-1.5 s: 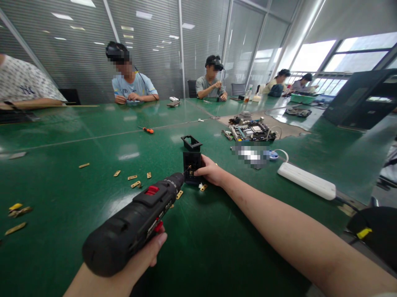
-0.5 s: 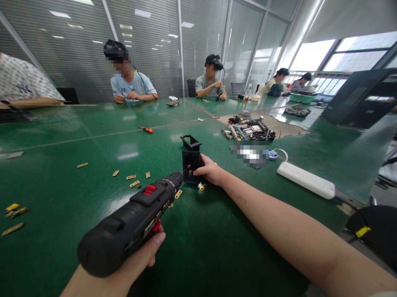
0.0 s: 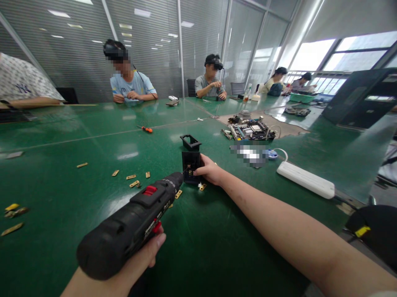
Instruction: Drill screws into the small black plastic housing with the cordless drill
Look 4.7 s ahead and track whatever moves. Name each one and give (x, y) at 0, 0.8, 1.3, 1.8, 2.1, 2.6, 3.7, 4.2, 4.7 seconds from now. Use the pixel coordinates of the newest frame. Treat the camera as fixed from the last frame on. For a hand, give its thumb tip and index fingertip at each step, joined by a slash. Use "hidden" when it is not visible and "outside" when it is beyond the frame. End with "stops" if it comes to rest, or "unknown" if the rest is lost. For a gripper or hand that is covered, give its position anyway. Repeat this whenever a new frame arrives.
left hand: (163, 231)/(157, 235) (161, 230)/(158, 234) (161, 229)/(157, 232) (162, 228)/(157, 234) (160, 231)/(157, 236) (162, 229)/(156, 243) (163, 232)/(157, 232) (163, 230)/(156, 233) (162, 229)/(154, 238)

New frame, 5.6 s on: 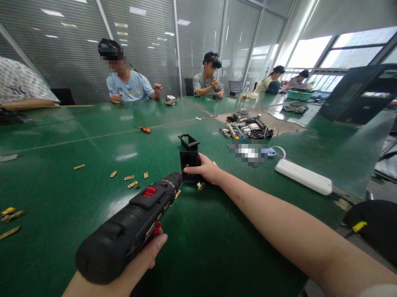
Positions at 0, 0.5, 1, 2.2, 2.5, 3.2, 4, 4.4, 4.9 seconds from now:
black and red cordless drill: (133, 224) (135, 223) (137, 222) (140, 214) (145, 218) (142, 215) (138, 214) (137, 212) (133, 217)
left hand: (162, 230)/(155, 239) (159, 231)/(159, 231) (158, 233)/(157, 231) (163, 233)/(162, 231) (168, 238)/(160, 248) (164, 234)/(155, 249) (161, 230)/(154, 245) (160, 228)/(157, 234) (160, 231)/(157, 234)

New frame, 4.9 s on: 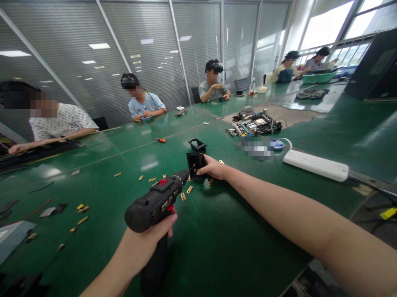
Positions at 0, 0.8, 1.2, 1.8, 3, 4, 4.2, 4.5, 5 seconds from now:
left hand: (176, 213)/(174, 217) (177, 212)/(174, 223) (177, 213)/(170, 233) (176, 211)/(174, 223) (177, 213)/(175, 223) (177, 213)/(171, 232) stops

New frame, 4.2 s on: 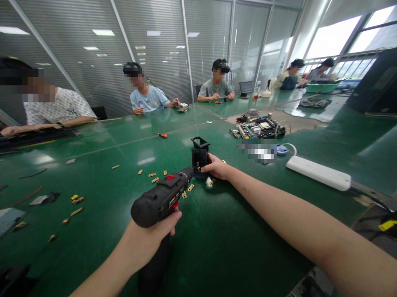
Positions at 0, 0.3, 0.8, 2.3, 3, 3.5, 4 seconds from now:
left hand: (180, 211)/(173, 229) (181, 211)/(172, 230) (180, 211)/(173, 229) (179, 211)/(174, 226) (178, 209)/(174, 224) (178, 209)/(168, 232) (177, 209)/(175, 218)

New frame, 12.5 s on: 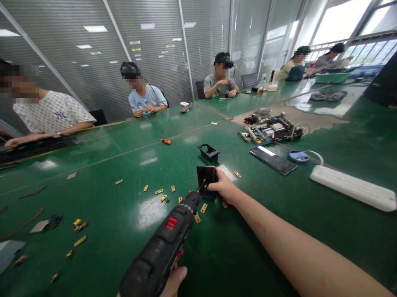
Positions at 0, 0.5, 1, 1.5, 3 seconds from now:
black and red cordless drill: hidden (160, 244) (167, 238) (172, 235) (167, 239)

